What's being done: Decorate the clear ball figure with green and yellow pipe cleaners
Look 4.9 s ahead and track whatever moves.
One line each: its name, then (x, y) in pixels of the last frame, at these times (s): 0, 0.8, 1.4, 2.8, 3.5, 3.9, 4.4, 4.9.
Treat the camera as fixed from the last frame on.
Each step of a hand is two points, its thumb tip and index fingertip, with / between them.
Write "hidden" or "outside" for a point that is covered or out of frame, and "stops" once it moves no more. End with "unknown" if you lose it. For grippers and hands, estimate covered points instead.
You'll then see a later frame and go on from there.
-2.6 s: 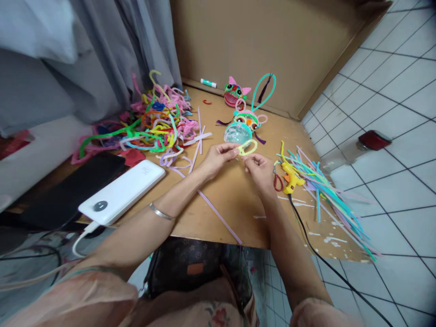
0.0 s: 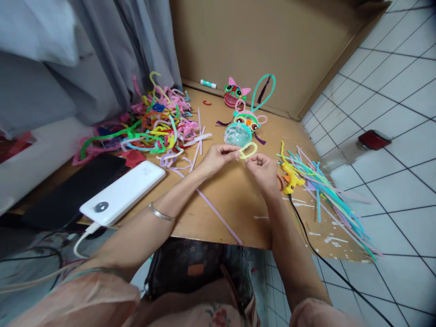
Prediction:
looped pale yellow pipe cleaner: (248, 152) (248, 152) (249, 151) (245, 170) (247, 145) stops
left hand: (244, 155)/(243, 151) (245, 156)/(243, 154) (246, 157)/(243, 156) (241, 169)/(239, 173) (247, 152)/(239, 155) (247, 151)/(245, 159) (244, 150)/(239, 159) (247, 149)/(242, 155)
right hand: (245, 159)/(247, 164) (246, 160)/(247, 165) (245, 159)/(246, 164) (249, 159)/(246, 161) (244, 156)/(244, 155) (246, 154)/(248, 157) (241, 156)/(242, 160) (245, 156)/(242, 159)

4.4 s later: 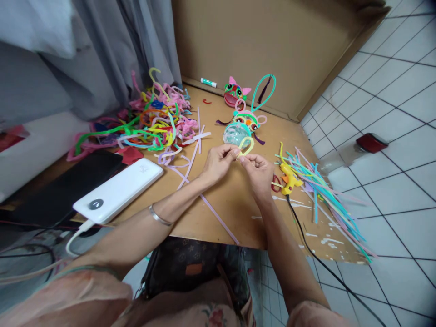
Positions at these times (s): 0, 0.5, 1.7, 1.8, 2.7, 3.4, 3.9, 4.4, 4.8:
looped pale yellow pipe cleaner: (246, 147) (249, 146) (245, 170) (252, 173) (247, 150) (246, 151) (238, 141) (241, 161) (252, 171)
left hand: (243, 150)/(238, 158) (246, 149)/(241, 155) (242, 171)/(235, 177) (246, 174)/(241, 178) (245, 148)/(241, 160) (241, 146)/(237, 159) (237, 141)/(230, 152) (239, 160)/(236, 165) (248, 173)/(246, 174)
right hand: (240, 155)/(241, 160) (244, 155)/(241, 158) (249, 158)/(247, 162) (250, 159)/(249, 160) (244, 157)/(247, 160) (244, 157)/(246, 163) (246, 157)/(243, 159) (248, 158)/(244, 159) (251, 163)/(248, 161)

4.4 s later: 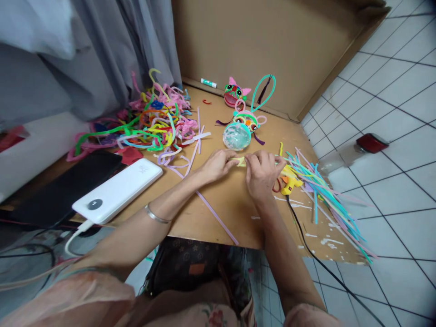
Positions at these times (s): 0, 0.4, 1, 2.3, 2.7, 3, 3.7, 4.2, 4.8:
looped pale yellow pipe cleaner: (240, 162) (251, 171) (250, 151) (241, 145) (239, 145) (238, 157) (247, 151) (244, 154) (244, 158)
left hand: (238, 161)/(236, 165) (248, 173)/(246, 174) (247, 154)/(240, 158) (242, 147)/(238, 154) (238, 146)/(235, 153) (234, 158)/(234, 161) (246, 154)/(241, 156) (242, 147)/(239, 157) (242, 157)/(238, 164)
right hand: (248, 158)/(244, 159) (250, 164)/(248, 161) (244, 157)/(245, 161) (246, 158)/(243, 160) (246, 158)/(243, 160) (248, 160)/(244, 161) (244, 160)/(243, 160) (243, 159)/(243, 164) (239, 163)/(244, 171)

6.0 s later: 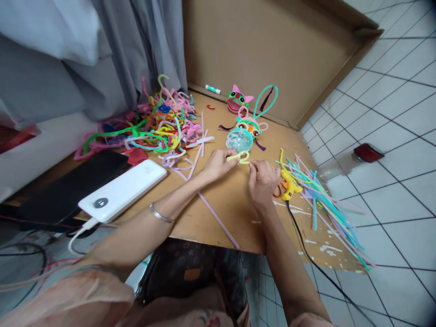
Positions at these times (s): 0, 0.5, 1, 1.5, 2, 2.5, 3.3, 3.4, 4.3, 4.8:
looped pale yellow pipe cleaner: (241, 158) (248, 177) (247, 159) (248, 161) (246, 162) (246, 166) (240, 153) (239, 152) (244, 173) (247, 170)
left hand: (238, 159)/(236, 164) (243, 180)/(243, 182) (246, 162)/(242, 165) (245, 164)/(240, 168) (245, 162)/(240, 166) (241, 165)/(240, 171) (241, 154)/(238, 156) (241, 153)/(237, 156) (246, 177)/(247, 176) (250, 174)/(247, 172)
right hand: (251, 164)/(249, 167) (248, 169)/(248, 170) (247, 165)/(244, 165) (246, 165)/(245, 172) (244, 166)/(243, 173) (242, 168)/(243, 175) (250, 166)/(252, 162) (248, 166)/(252, 160) (246, 169)/(248, 168) (248, 165)/(250, 165)

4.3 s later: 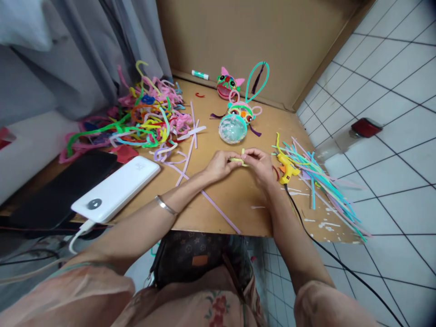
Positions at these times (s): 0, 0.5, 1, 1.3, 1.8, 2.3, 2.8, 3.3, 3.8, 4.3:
looped pale yellow pipe cleaner: (240, 161) (243, 158) (234, 146) (233, 145) (237, 146) (233, 145) (235, 151) (236, 152) (241, 149) (243, 149)
left hand: (242, 164)/(244, 163) (245, 161)/(243, 159) (239, 150)/(234, 150) (237, 150)/(233, 148) (238, 148)/(235, 153) (237, 145)/(231, 155) (237, 148)/(235, 158) (234, 150)/(232, 160) (239, 154)/(237, 158) (242, 156)/(237, 162)

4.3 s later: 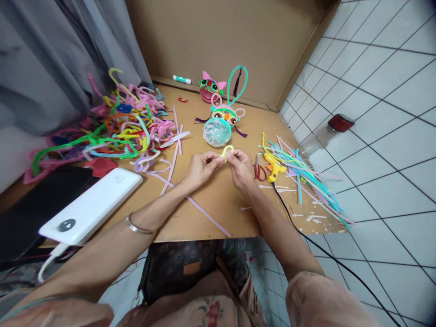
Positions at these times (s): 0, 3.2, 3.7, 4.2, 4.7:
looped pale yellow pipe cleaner: (227, 152) (220, 150) (208, 141) (207, 147) (206, 142)
wavy pale yellow pipe cleaner: hidden hidden (209, 157) (223, 148) (221, 151)
left hand: (226, 159)/(222, 165) (221, 157)/(219, 156) (210, 147)/(208, 146) (208, 149)/(212, 147) (208, 145)/(205, 143)

